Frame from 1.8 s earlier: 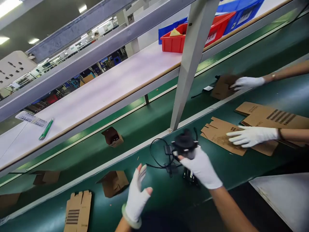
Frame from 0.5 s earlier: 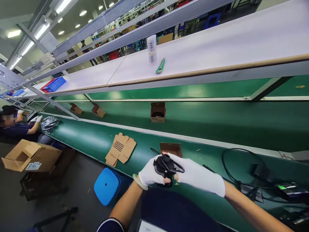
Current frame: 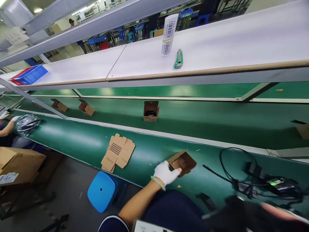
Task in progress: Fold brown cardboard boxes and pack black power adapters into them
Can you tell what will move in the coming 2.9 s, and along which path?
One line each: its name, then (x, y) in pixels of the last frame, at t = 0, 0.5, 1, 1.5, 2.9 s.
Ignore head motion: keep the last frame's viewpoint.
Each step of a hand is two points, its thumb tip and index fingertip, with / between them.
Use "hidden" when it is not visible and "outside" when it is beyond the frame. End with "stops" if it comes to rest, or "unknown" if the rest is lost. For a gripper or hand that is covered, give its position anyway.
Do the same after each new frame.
small brown cardboard box: (182, 163) (180, 155) (171, 151) (171, 153) (174, 151)
black power adapter with cable: (185, 170) (184, 160) (166, 154) (171, 154) (168, 153)
left hand: (180, 170)/(171, 167) (170, 156)/(169, 158) (163, 157)/(162, 155) (163, 158)/(161, 152) (175, 164)/(175, 158)

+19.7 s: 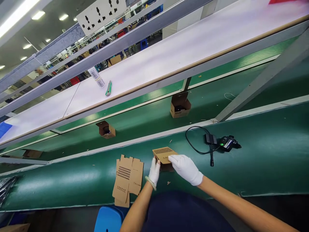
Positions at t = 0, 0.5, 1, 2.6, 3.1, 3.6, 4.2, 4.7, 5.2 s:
small brown cardboard box: (165, 158) (151, 149) (149, 144) (149, 144) (151, 142) (150, 143) stops
black power adapter with cable: (227, 144) (227, 144) (222, 142) (154, 160) (151, 148) (152, 150) (156, 147) (157, 147) (153, 149)
right hand: (174, 161)/(168, 160) (215, 143)/(225, 146) (219, 139)/(218, 140) unknown

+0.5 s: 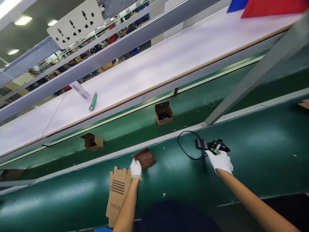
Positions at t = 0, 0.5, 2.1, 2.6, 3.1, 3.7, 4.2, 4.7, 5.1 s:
small brown cardboard box: (144, 159) (142, 153) (142, 153) (144, 151) (143, 152) (145, 153) stops
black power adapter with cable: (217, 148) (213, 146) (148, 171) (146, 156) (146, 158) (150, 154) (151, 154) (148, 156) (148, 158)
left hand: (138, 160)/(137, 158) (144, 163)/(139, 159) (133, 169)/(138, 165) (138, 161)/(136, 156) (139, 161)/(135, 156) (151, 160)/(147, 150) (150, 161)/(147, 153) (151, 165)/(148, 156) (145, 186)/(145, 177)
right hand: (205, 150)/(215, 151) (208, 145)/(208, 146) unknown

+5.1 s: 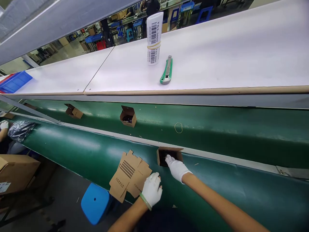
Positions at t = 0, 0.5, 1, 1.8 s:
small brown cardboard box: (169, 157) (166, 150) stops
black power adapter with cable: (166, 158) (161, 151) (165, 154) (160, 153)
left hand: (160, 187)/(161, 178) (152, 178)/(153, 172) (149, 169)/(149, 163) (147, 174)/(147, 168)
right hand: (174, 166)/(166, 158) (159, 155)/(160, 153) (181, 168)/(174, 162) (164, 154)/(159, 152)

